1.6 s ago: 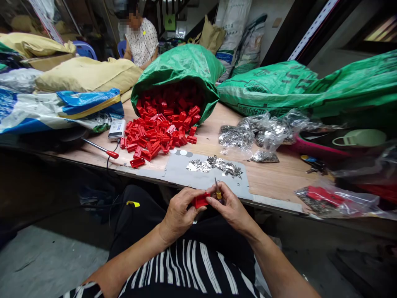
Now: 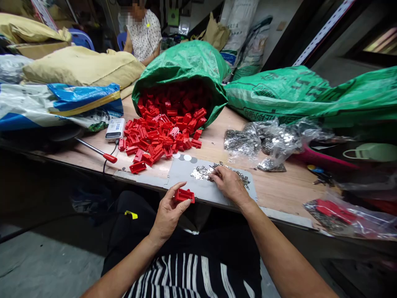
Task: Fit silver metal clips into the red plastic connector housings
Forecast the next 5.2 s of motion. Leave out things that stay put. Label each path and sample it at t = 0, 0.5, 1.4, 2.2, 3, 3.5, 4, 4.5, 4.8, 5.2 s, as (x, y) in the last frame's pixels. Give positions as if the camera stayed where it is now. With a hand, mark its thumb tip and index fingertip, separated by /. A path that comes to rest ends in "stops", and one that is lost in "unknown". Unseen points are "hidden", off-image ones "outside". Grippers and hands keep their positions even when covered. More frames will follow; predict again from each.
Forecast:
red plastic connector housing: (185, 196) (187, 195) (196, 200) (189, 187) (189, 187) (189, 188) (189, 189) (189, 192) (199, 201) (196, 203)
small yellow-handled screwdriver: (222, 182) (219, 188) (217, 194) (201, 194) (201, 195) (201, 195) (199, 196) (208, 201) hidden hidden
left hand: (190, 200)/(185, 182) (192, 199)/(187, 181) (198, 202)/(195, 185) (193, 193)/(196, 180) (193, 192)/(193, 182) (194, 194)/(194, 184) (193, 193)/(194, 183) (196, 196)/(193, 185) (195, 194)/(191, 199) (192, 193)/(195, 197)
right hand: (213, 175)/(214, 176) (208, 188)/(212, 187) (211, 196)/(209, 198) (203, 194)/(197, 192) (198, 194)/(193, 193) (201, 194)/(197, 195) (201, 194)/(197, 196) (209, 195)/(202, 194) (206, 207)/(199, 193) (206, 205)/(197, 198)

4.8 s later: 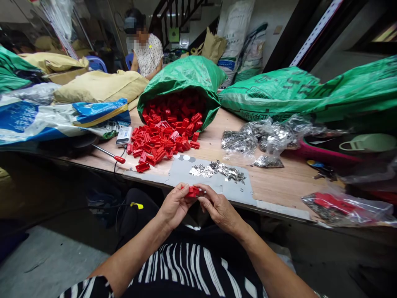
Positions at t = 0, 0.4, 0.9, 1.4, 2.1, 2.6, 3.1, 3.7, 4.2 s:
red plastic connector housing: (194, 192) (192, 194) (189, 209) hidden hidden hidden hidden hidden hidden
red plastic connector housing: (143, 167) (143, 167) (143, 167) (143, 167) (145, 167) (170, 174) (199, 216) (196, 220) (196, 216)
left hand: (190, 185)/(187, 190) (189, 186)/(191, 189) (194, 206)/(190, 207) (184, 198)/(184, 197) (149, 170)/(140, 161) (172, 176)/(167, 166) (203, 211)/(201, 202) (204, 213)/(200, 208) (203, 210)/(203, 205)
right hand: (201, 197)/(194, 186) (200, 195)/(193, 190) (224, 188)/(221, 188) (229, 179)/(227, 178) (229, 175)/(229, 176) (229, 178)/(227, 178) (329, 184)/(325, 184) outside (302, 190)/(298, 191)

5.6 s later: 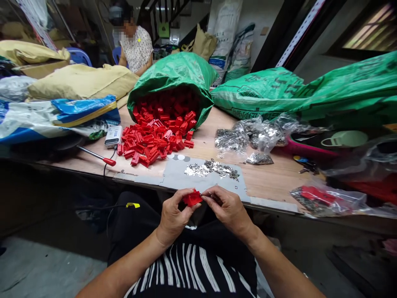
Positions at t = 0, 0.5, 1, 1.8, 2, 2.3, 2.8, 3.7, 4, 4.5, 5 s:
small yellow-handled screwdriver: (212, 197) (216, 195) (215, 199) (211, 202) (212, 202) (212, 202) (213, 205) (209, 206) stops
right hand: (204, 196)/(204, 199) (206, 195)/(201, 195) (201, 198)/(204, 201) (201, 205)/(197, 205) (200, 206)/(198, 204) (200, 204)/(197, 203) (202, 205)/(201, 204) (202, 207)/(199, 208) (201, 206)/(197, 207) (202, 206)/(201, 210) (200, 206)/(198, 209)

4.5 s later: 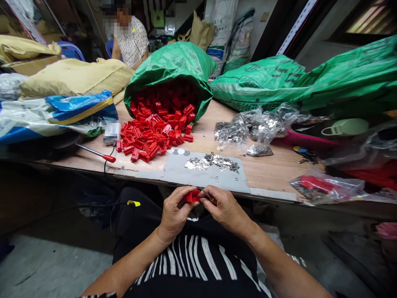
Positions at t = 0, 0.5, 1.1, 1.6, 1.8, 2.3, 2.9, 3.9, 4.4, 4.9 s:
red plastic connector housing: (192, 196) (190, 195) (191, 197) (191, 199) (193, 198) (194, 200) (193, 198) (191, 198) (182, 189) (183, 191)
left hand: (196, 201)/(196, 188) (195, 201)/(193, 188) (195, 203)/(192, 190) (196, 205)/(194, 191) (196, 203)/(193, 190) (199, 206)/(196, 194) (196, 204)/(194, 191) (193, 203)/(191, 191) (182, 191)/(179, 180) (184, 193)/(181, 182)
right hand: (204, 198)/(202, 202) (201, 198)/(199, 201) (200, 197)/(200, 199) (200, 198)/(201, 200) (201, 196)/(201, 198) (199, 199)/(205, 199) (200, 196)/(203, 195) (199, 200)/(198, 195) (211, 167)/(209, 168) (210, 167)/(210, 168)

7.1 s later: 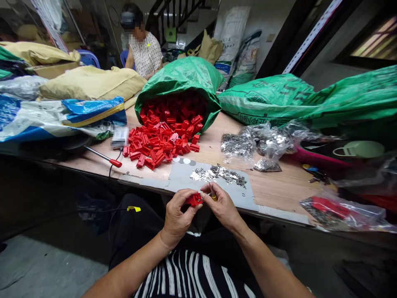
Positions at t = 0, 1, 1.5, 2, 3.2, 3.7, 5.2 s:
red plastic connector housing: (195, 199) (197, 199) (186, 186) (187, 186) (184, 187) (186, 189) (188, 203)
small yellow-handled screwdriver: (213, 194) (214, 197) (205, 195) (198, 193) (197, 193) (202, 198) hidden
left hand: (199, 204)/(198, 191) (202, 206)/(200, 188) (192, 193)/(191, 181) (191, 192)/(194, 179) (190, 193)/(190, 183) (187, 185)/(185, 185) (183, 195)/(187, 198)
right hand: (202, 193)/(202, 193) (202, 198)/(204, 198) (204, 189)/(197, 183) (199, 193)/(194, 191) (198, 192)/(193, 191) (202, 195)/(195, 182) (198, 190)/(189, 189)

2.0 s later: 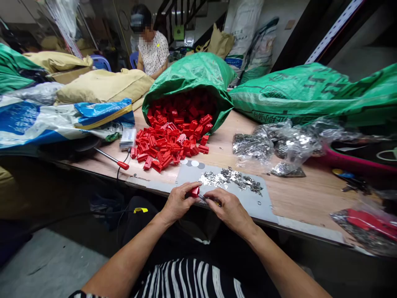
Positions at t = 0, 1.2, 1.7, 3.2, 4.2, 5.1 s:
red plastic connector housing: (195, 191) (192, 193) (194, 197) (196, 211) hidden hidden
red plastic connector housing: hidden hidden hidden hidden (176, 167) (196, 221)
small yellow-handled screwdriver: (207, 199) (206, 200) (212, 207) hidden hidden hidden
left hand: (199, 198)/(203, 184) (198, 199)/(198, 188) (195, 192)/(193, 192) (191, 202)/(195, 205) (186, 210)/(187, 210) (200, 221)/(195, 213)
right hand: (208, 199)/(202, 198) (207, 199)/(202, 197) (212, 204)/(204, 188) (207, 198)/(198, 196) (180, 173)/(174, 171) (247, 196)/(243, 194)

